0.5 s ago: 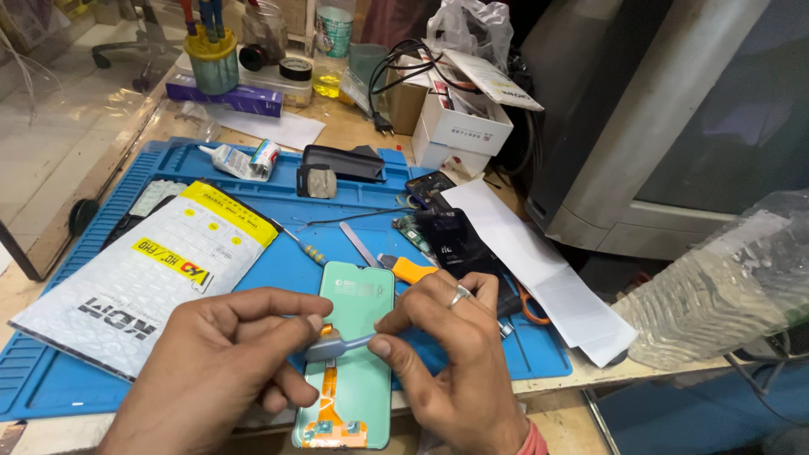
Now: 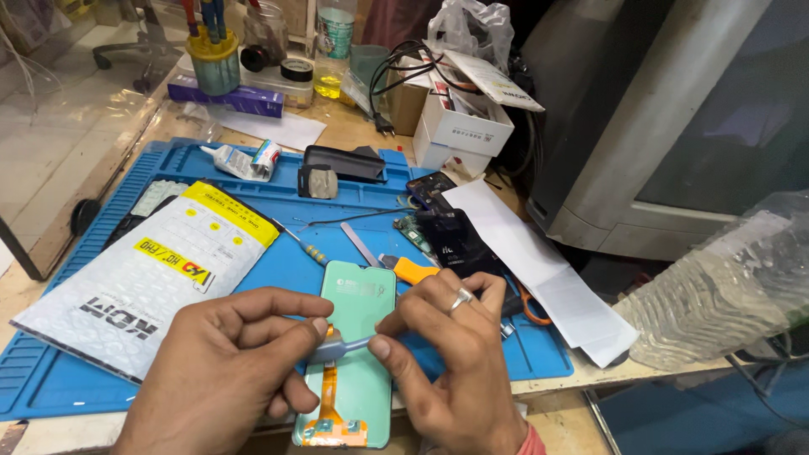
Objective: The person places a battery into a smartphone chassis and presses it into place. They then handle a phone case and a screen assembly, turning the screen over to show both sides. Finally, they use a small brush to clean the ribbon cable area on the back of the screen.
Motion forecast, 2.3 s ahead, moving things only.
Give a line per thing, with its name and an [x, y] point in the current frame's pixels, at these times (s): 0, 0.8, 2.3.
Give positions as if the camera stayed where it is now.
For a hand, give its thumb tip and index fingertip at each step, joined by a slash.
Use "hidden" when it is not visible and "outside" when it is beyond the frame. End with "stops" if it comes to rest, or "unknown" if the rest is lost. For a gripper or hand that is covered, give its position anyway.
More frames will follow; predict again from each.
right hand: [374, 346]/[390, 339] [381, 326]/[405, 327] [378, 333]/[401, 326]

